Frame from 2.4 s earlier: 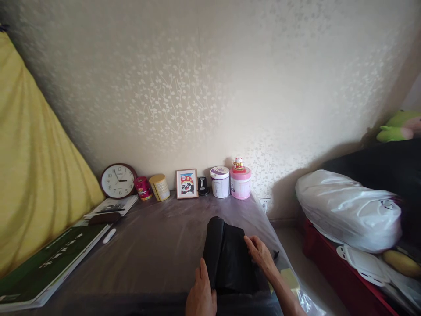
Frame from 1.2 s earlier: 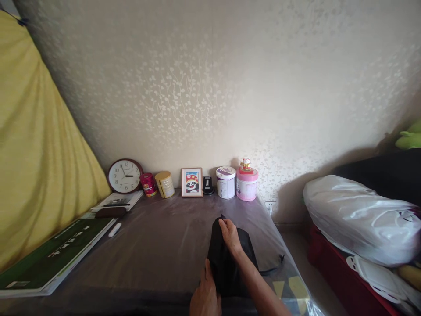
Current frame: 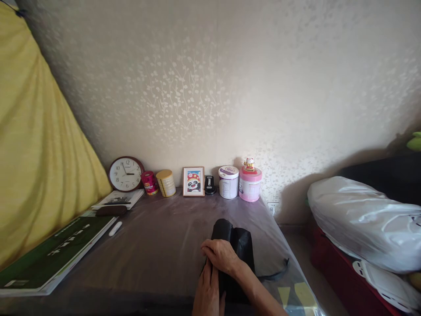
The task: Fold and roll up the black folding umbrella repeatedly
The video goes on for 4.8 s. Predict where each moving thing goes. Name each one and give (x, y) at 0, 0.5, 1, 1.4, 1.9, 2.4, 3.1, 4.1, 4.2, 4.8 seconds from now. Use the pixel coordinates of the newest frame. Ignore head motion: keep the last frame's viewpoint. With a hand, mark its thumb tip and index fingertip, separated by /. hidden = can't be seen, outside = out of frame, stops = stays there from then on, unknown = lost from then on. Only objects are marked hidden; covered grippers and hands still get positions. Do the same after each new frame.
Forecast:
left hand: (217, 295)/(215, 263) (210, 305)/(212, 259) (209, 299)/(211, 258) (210, 297)/(211, 257) (209, 298)/(212, 258) (207, 300)/(212, 259) (210, 299)/(211, 259) (208, 299)/(212, 258) (208, 299)/(213, 258) (211, 300)/(214, 272)
right hand: (205, 247)/(201, 250) (214, 228)/(210, 231) (246, 245)/(241, 243) (252, 239)/(250, 241) (250, 238)/(249, 246) (234, 223)/(232, 228) (216, 221)/(218, 219) (236, 243)/(238, 248) (235, 245)/(236, 249) (208, 235)/(210, 230)

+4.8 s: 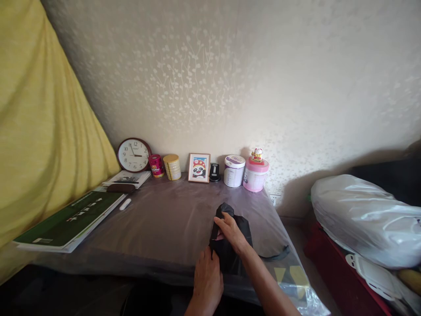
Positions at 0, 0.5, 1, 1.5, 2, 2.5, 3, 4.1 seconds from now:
left hand: (213, 272)/(217, 250) (213, 268)/(212, 251) (218, 265)/(221, 245) (217, 265)/(216, 244) (216, 265)/(215, 247) (213, 271)/(214, 241) (208, 274)/(213, 240) (212, 278)/(213, 245)
right hand: (213, 217)/(215, 213) (207, 226)/(210, 217) (204, 229)/(199, 226) (217, 218)/(211, 219) (215, 223)/(212, 222) (239, 214)/(234, 210) (252, 225)/(249, 226) (226, 210)/(225, 209)

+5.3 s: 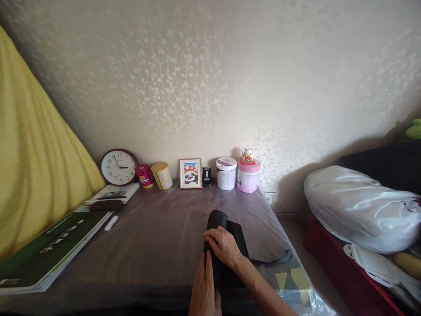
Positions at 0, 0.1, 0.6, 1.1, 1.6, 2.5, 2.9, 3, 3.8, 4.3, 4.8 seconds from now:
left hand: (211, 294)/(209, 255) (210, 294)/(208, 256) (209, 295)/(205, 256) (210, 286)/(204, 253) (210, 285)/(203, 253) (209, 288)/(204, 255) (209, 286)/(196, 255) (208, 285)/(194, 253) (206, 286)/(200, 260) stops
right hand: (208, 237)/(203, 237) (208, 240)/(203, 240) (209, 217)/(205, 219) (245, 223)/(241, 223) (236, 228)/(235, 228) (210, 225)/(211, 220) (203, 230)/(201, 232) (202, 231)/(201, 234) (203, 229)/(198, 232) (221, 213)/(219, 210) (235, 229)/(234, 227)

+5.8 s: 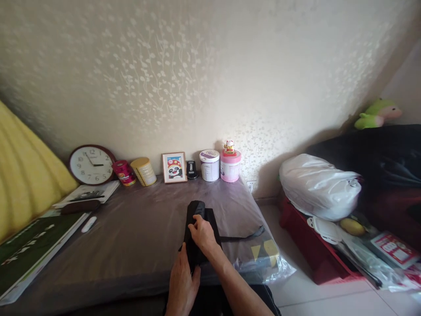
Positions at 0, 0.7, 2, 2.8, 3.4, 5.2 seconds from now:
right hand: (192, 224)/(192, 217) (189, 232)/(182, 231) (214, 206)/(210, 204) (204, 215)/(200, 213) (191, 215)/(197, 207) (191, 215)/(200, 204)

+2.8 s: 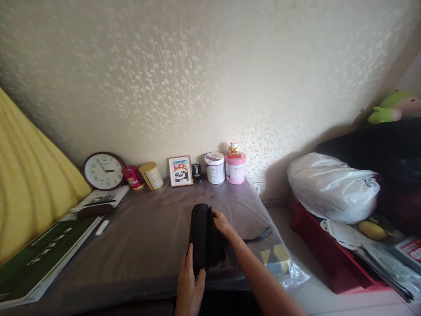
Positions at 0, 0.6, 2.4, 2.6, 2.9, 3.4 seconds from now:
right hand: (211, 218)/(206, 216) (197, 218)/(204, 211) (198, 219)/(207, 207) (201, 216)/(208, 206) (208, 215)/(209, 209) (205, 220)/(209, 216)

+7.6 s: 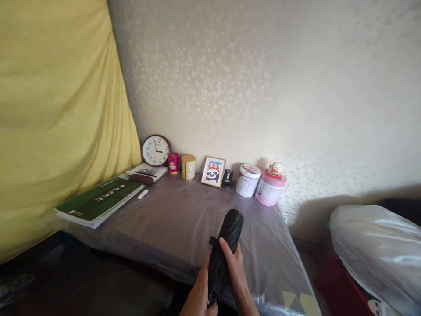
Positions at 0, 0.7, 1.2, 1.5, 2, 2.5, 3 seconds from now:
black folding umbrella: (223, 255) (219, 248) (218, 247) (218, 246) (216, 249) stops
left hand: (213, 305)/(211, 254) (208, 278)/(213, 246) (207, 276)/(215, 249) (206, 276)/(217, 252) (206, 279)/(205, 251) (198, 286)/(200, 255) (193, 292)/(203, 253)
right hand: (223, 240)/(225, 237) (222, 244)/(230, 234) (227, 248)/(225, 248) (224, 247)/(223, 247) (212, 241)/(209, 237) (216, 237)/(211, 232) (226, 242)/(224, 238)

